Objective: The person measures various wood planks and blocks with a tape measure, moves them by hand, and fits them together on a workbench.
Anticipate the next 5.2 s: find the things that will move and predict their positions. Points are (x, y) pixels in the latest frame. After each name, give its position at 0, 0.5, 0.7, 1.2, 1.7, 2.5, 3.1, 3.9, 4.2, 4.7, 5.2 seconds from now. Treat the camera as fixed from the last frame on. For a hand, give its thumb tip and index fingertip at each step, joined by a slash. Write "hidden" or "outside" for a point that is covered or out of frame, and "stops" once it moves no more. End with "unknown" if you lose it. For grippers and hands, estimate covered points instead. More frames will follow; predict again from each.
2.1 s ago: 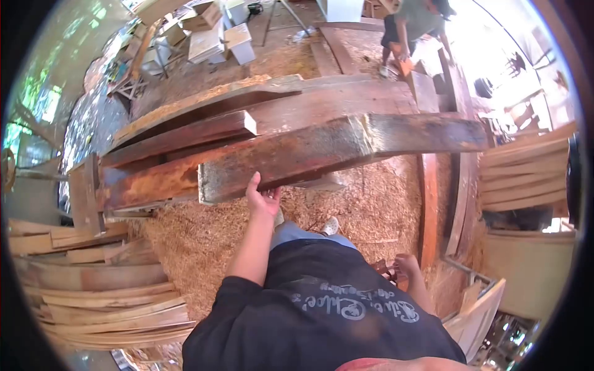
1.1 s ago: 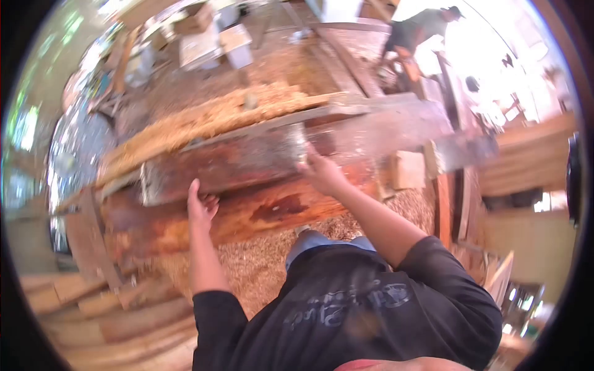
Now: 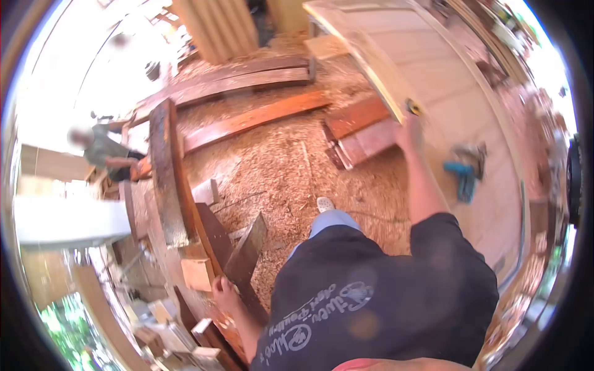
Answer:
yellow and black tape measure: (413, 108) (393, 107) (297, 110) (169, 91) (162, 80) (209, 85) (192, 131) (201, 136) (195, 133) (197, 102) (179, 91)
left hand: (223, 279)/(221, 277) (258, 178)/(254, 178) (278, 120)/(277, 122) (167, 96)/(168, 98) (110, 157)/(110, 159) (149, 132)/(153, 145) (149, 132)/(155, 145) (149, 134)/(156, 150) (149, 134)/(155, 147) (148, 132)/(152, 143) (147, 136)/(147, 142)
right hand: (400, 121)/(403, 114) (384, 114)/(390, 101) (298, 121)/(294, 101) (164, 94)/(159, 90) (174, 84)/(168, 87) (205, 86)/(206, 85) (190, 131)/(190, 132) (198, 135)/(199, 136) (192, 133)/(193, 133) (192, 102)/(192, 102) (175, 91)/(174, 92)

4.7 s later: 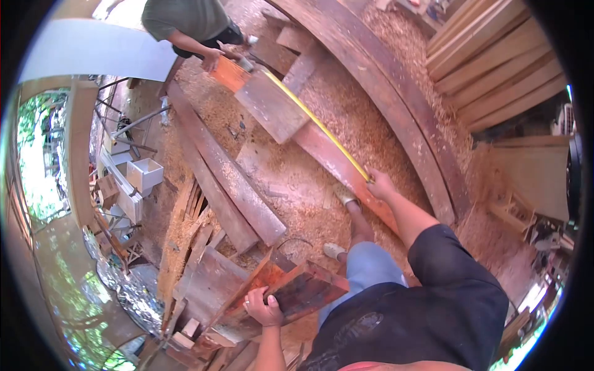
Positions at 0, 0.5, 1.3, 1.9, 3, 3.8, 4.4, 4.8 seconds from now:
yellow and black tape measure: (371, 181) (379, 194) (417, 234) (311, 130) (239, 60) hidden hidden hidden
left hand: (274, 296)/(267, 290) (269, 299)/(262, 297) (263, 330)/(244, 331) (273, 326)/(238, 322) (271, 328)/(236, 324) (237, 316)/(233, 311) stops
right hand: (368, 183)/(369, 174) (374, 211)/(371, 200) (412, 251)/(422, 231) (301, 137)/(310, 129) (283, 150)/(284, 143) (428, 268)/(429, 266) (407, 259)/(408, 251) (386, 253)/(390, 244)

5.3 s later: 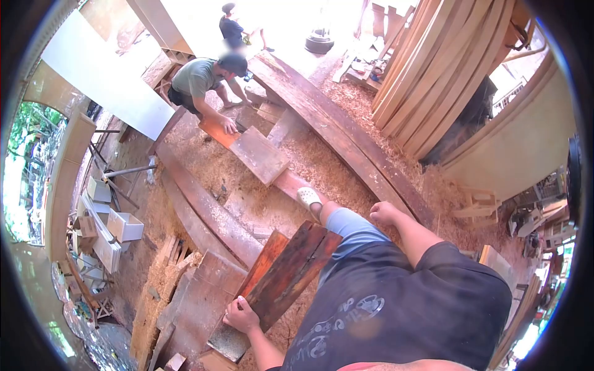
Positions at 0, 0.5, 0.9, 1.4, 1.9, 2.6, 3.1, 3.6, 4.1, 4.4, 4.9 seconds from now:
right hand: (372, 216)/(373, 212) (380, 226)/(379, 223) (380, 229)/(380, 227) (385, 219)/(385, 219) (385, 215)/(385, 213) (383, 220)/(382, 217) (382, 224)/(380, 222) (382, 223)/(382, 220) (384, 224)/(383, 222) (383, 223)/(382, 221) (378, 214)/(377, 210)

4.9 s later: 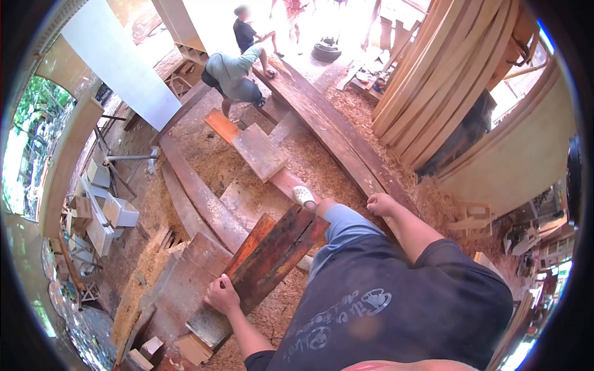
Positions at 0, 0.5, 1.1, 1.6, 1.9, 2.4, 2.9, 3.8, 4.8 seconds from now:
left hand: (223, 276)/(223, 281) (223, 277)/(223, 282) (223, 277)/(223, 282) (224, 277)/(223, 282) (224, 277)/(223, 283) (224, 276)/(223, 281) (223, 277)/(221, 281) (292, 152)/(288, 155) (289, 123)/(288, 125)
right hand: (368, 207)/(367, 204) (378, 220)/(377, 218) (377, 217)/(376, 216) (383, 219)/(382, 217) (391, 225)/(390, 224) (393, 234)/(392, 232) (391, 217)/(390, 218) (362, 126)/(362, 128) (305, 126)/(309, 125)

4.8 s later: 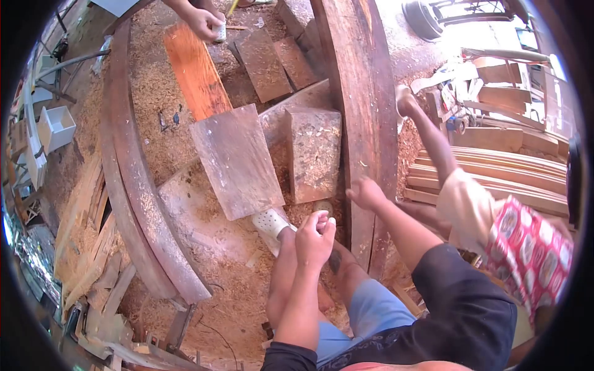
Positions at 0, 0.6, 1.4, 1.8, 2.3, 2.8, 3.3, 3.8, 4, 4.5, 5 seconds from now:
thick sawdust-covered wood block: (314, 154) (314, 154) (318, 163) (324, 175) (324, 174) (323, 187) (318, 208) (336, 324) (354, 362) outside outside
left hand: (332, 220)/(326, 213) (293, 233)/(285, 224) (324, 245)/(317, 236) (333, 245)/(324, 236) (337, 242)/(328, 234) (336, 247)/(329, 238) (338, 258)/(329, 251) outside outside outside outside
right hand: (349, 193)/(355, 184) (301, 134)/(302, 113) (308, 146)/(311, 130) (324, 179)/(325, 165) (332, 178)/(329, 162) (337, 192)/(327, 168) (342, 234)/(324, 201) (367, 338)/(347, 344) (381, 367)/outside outside outside

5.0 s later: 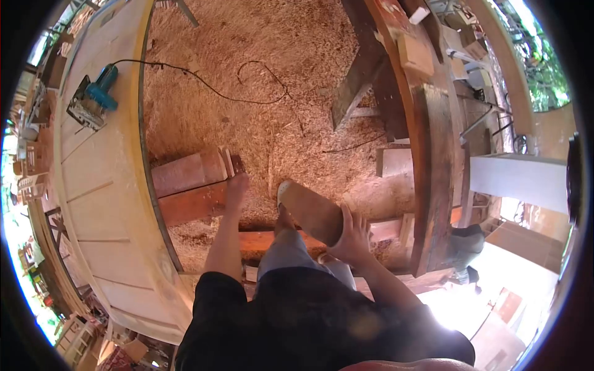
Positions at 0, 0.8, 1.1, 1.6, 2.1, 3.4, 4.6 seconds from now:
thick sawdust-covered wood block: (313, 212) (362, 48) outside outside outside outside hidden
left hand: (242, 174)/(247, 177) (271, 58)/(285, 60) outside/(253, 0) outside outside outside (380, 104)/(377, 102)
right hand: (328, 246)/(347, 204) (420, 8)/(431, 6) outside outside unknown

